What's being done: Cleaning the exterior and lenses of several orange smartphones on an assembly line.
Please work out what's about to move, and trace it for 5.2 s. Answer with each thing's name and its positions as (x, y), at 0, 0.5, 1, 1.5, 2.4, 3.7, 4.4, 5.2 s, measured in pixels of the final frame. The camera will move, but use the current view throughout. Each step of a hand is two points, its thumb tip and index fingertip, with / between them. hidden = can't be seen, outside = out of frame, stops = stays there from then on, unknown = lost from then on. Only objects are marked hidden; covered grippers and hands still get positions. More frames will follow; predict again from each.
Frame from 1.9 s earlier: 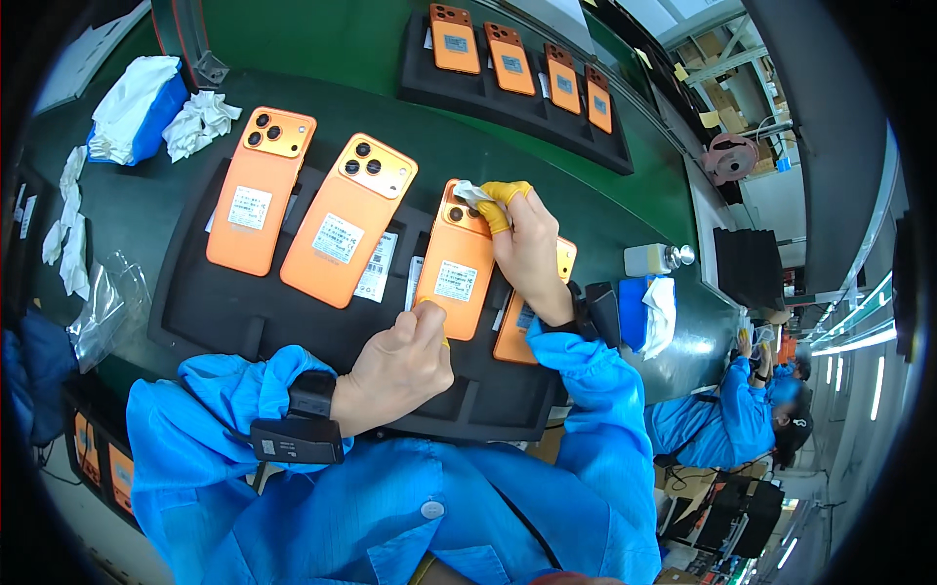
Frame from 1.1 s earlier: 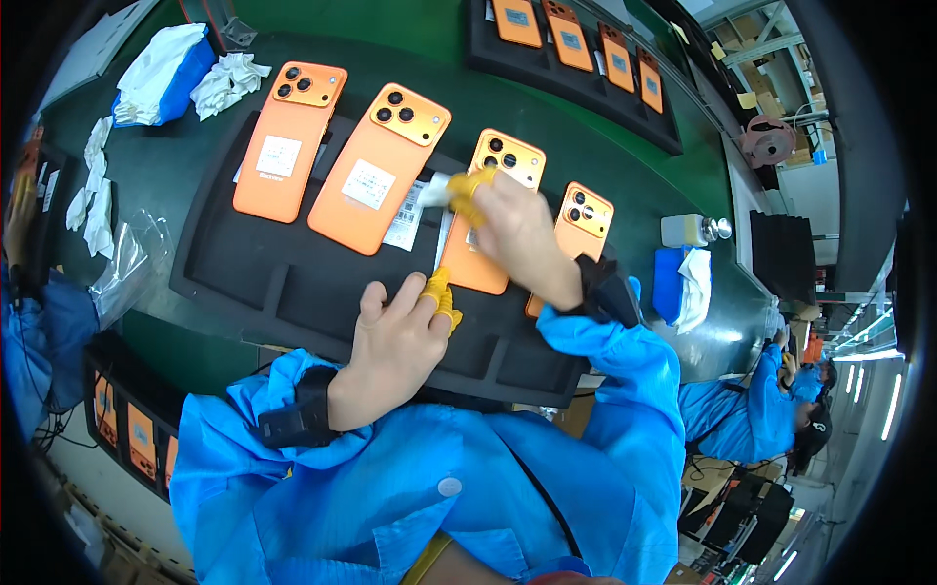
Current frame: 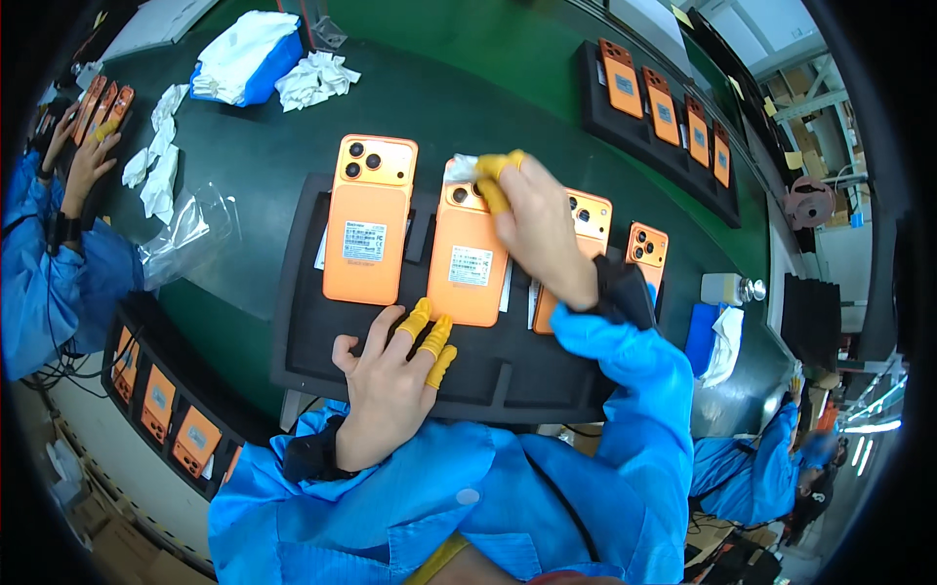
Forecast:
small crumpled white wipe: (461, 168) (435, 186) (452, 236) (452, 229) (432, 178) (430, 235) (389, 172) (349, 180)
left hand: (439, 359)/(433, 336) (441, 358)/(432, 343) (444, 358)/(432, 351) (436, 357)/(429, 350) (440, 354)/(430, 345) (445, 352)/(433, 344) (371, 347)/(359, 329) (392, 356)/(378, 351)
right hand: (488, 195)/(484, 180) (477, 204)/(470, 192) (487, 222)/(476, 207) (491, 236)/(480, 213) (473, 200)/(459, 178) (470, 249)/(455, 237) (430, 182)/(419, 164) (394, 177)/(375, 161)

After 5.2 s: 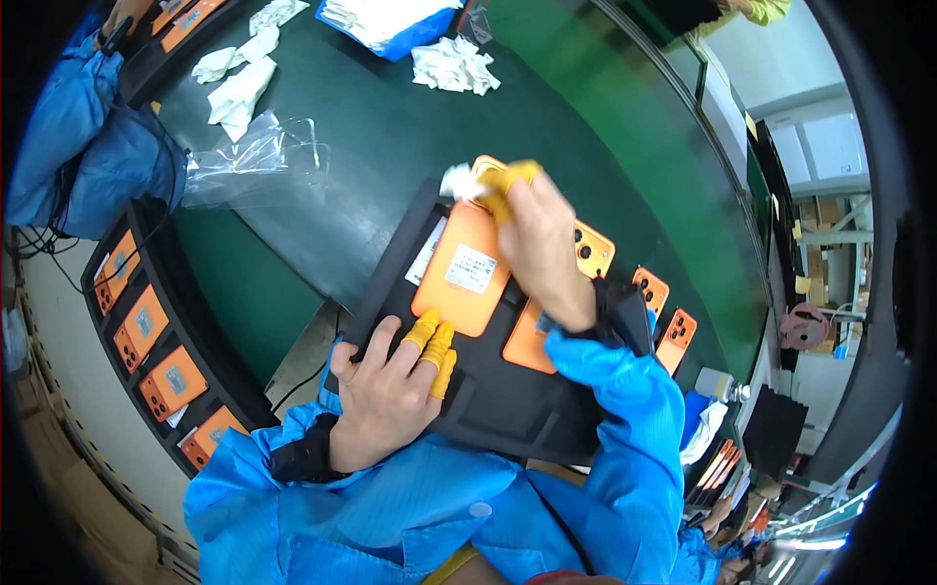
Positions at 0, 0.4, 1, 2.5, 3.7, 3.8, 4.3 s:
small crumpled white wipe: (460, 181) (464, 156) (461, 178) (472, 244) (436, 345) (455, 341) (672, 405)
left hand: (437, 365)/(425, 357) (433, 368)/(421, 362) (432, 367)/(422, 362) (427, 360)/(416, 354) (415, 368)/(413, 365) (415, 370)/(412, 366) (441, 433)/(472, 409)
right hand: (502, 197)/(496, 176) (493, 172)/(493, 160) (500, 204)/(492, 185) (501, 272)/(496, 255) (469, 349)/(463, 340) (493, 349)/(489, 338) (686, 424)/(697, 419)

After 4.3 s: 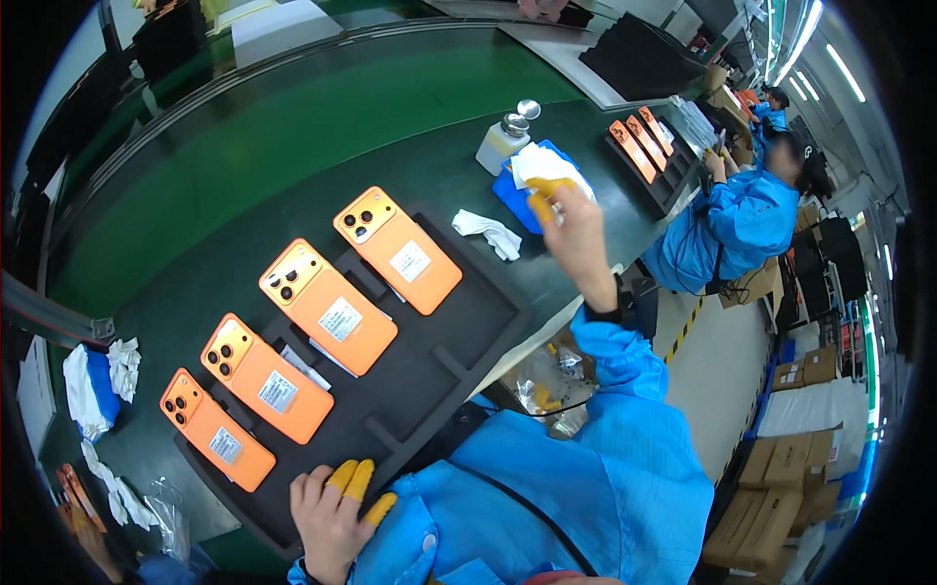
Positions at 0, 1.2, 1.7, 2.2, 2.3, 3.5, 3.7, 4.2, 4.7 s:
folded white wipe: (545, 167) (563, 175) (415, 354) (406, 354) (408, 355) (410, 245) (395, 254) (406, 259) (398, 255)
left hand: (383, 500)/(361, 475) (340, 479)/(339, 454) (407, 353)/(409, 330) (380, 343)/(395, 335) (384, 347)/(396, 338) (423, 392)/(419, 362) (435, 400)/(424, 367) stops
right hand: (539, 207)/(539, 191) (587, 167)/(587, 154) (427, 330)/(397, 323) (431, 337)/(416, 334) (433, 341)/(419, 337) (442, 262)/(418, 247) (425, 288)/(399, 272) stops

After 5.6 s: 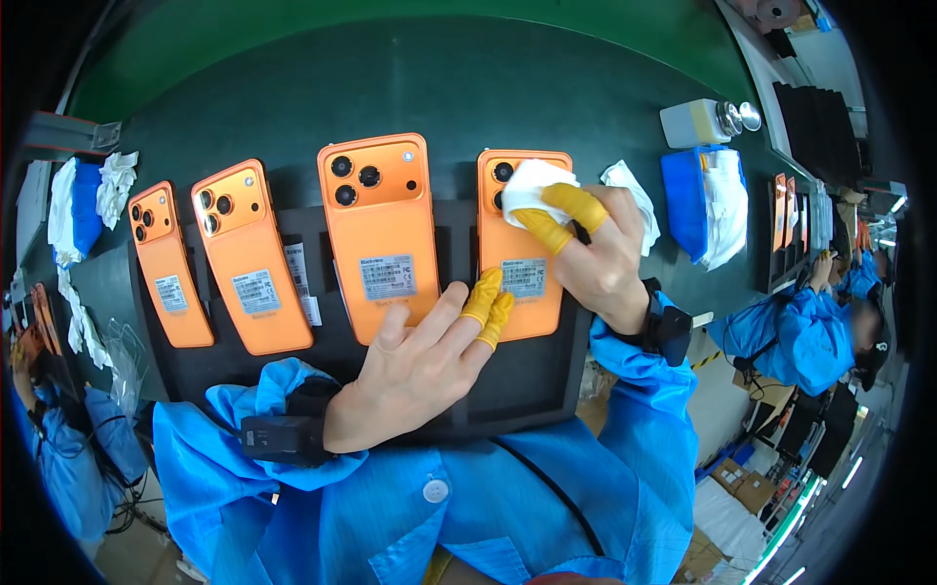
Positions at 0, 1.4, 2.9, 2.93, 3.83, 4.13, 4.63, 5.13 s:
folded white wipe: (534, 190) (540, 178) (547, 175) (542, 174) (567, 182) (542, 196) (572, 168) (731, 132)
left hand: (470, 351)/(482, 316) (467, 351)/(478, 314) (467, 355)/(475, 319) (467, 355)/(476, 318) (466, 351)/(475, 314) (469, 351)/(478, 314) (470, 346)/(479, 310) (399, 361)/(393, 329)
right hand: (546, 243)/(532, 216) (551, 220)/(537, 197) (555, 222)/(546, 200) (549, 222)/(541, 201) (564, 223)/(562, 201) (544, 234)/(552, 225) (581, 210)/(567, 186) (722, 165)/(723, 143)

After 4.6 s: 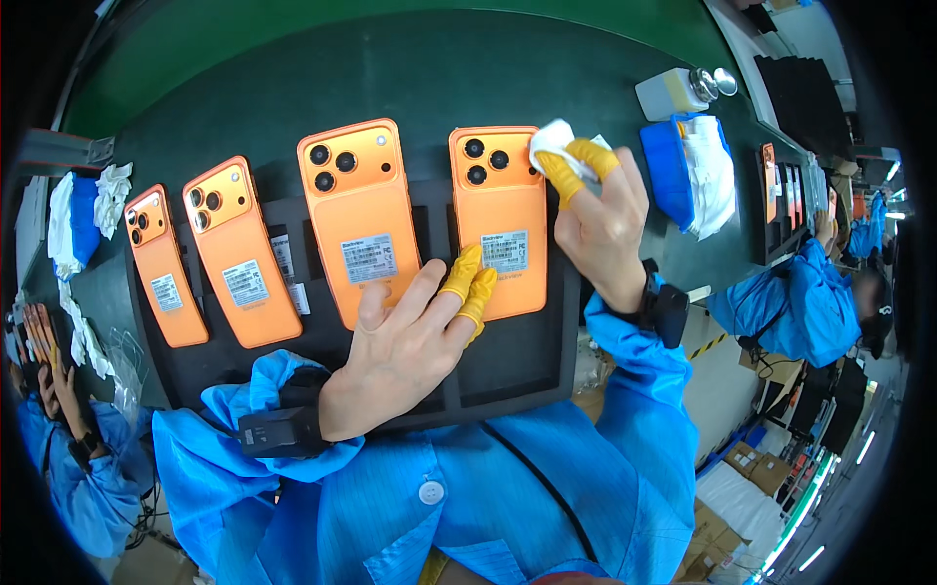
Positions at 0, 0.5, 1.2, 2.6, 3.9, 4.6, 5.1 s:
folded white wipe: (553, 146) (712, 101) (387, 138) (399, 155) (417, 148) (448, 148) (622, 92)
left hand: (464, 332)/(470, 294) (392, 348)/(384, 315) (392, 349)/(392, 313) (400, 350)/(386, 343) (396, 351)/(384, 340) (393, 347)/(388, 326) (384, 438)/(391, 402)
right hand: (566, 188)/(549, 164) (706, 135)/(705, 113) (427, 177)/(400, 153) (422, 205)/(408, 187) (439, 195)/(417, 175) (470, 195)/(454, 178) (632, 141)/(626, 113)

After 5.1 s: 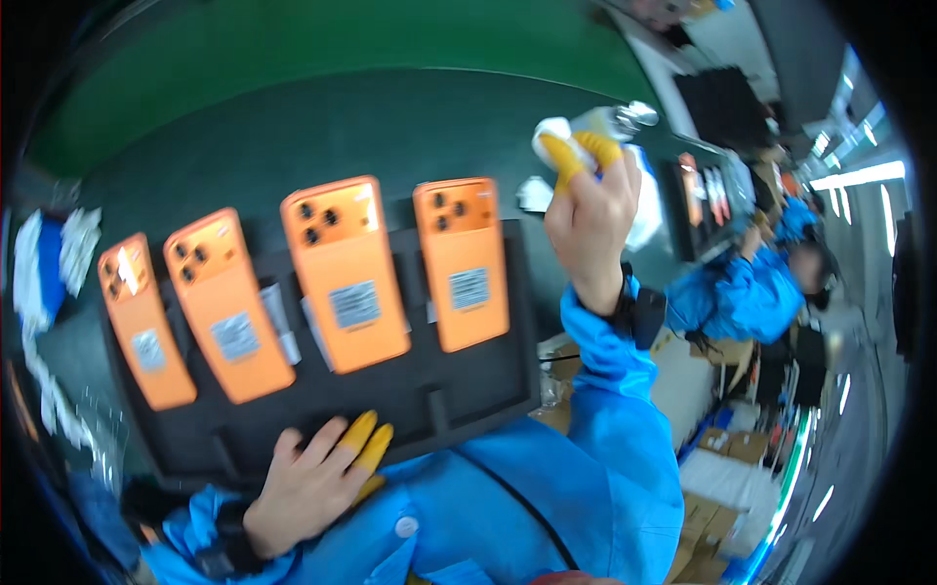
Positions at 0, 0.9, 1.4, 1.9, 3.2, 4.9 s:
folded white wipe: (555, 140) (376, 164) (261, 229) (253, 245) (271, 241) (285, 223)
left hand: (374, 476)/(375, 441) (334, 409)/(322, 388) (338, 394)/(325, 368) (339, 391)/(325, 369) (341, 398)/(326, 369) (335, 396)/(318, 394)
right hand: (565, 182)/(559, 158) (436, 199)/(391, 180) (293, 269)/(265, 251) (294, 283)/(267, 263) (310, 290)/(283, 270) (322, 261)/(284, 240)

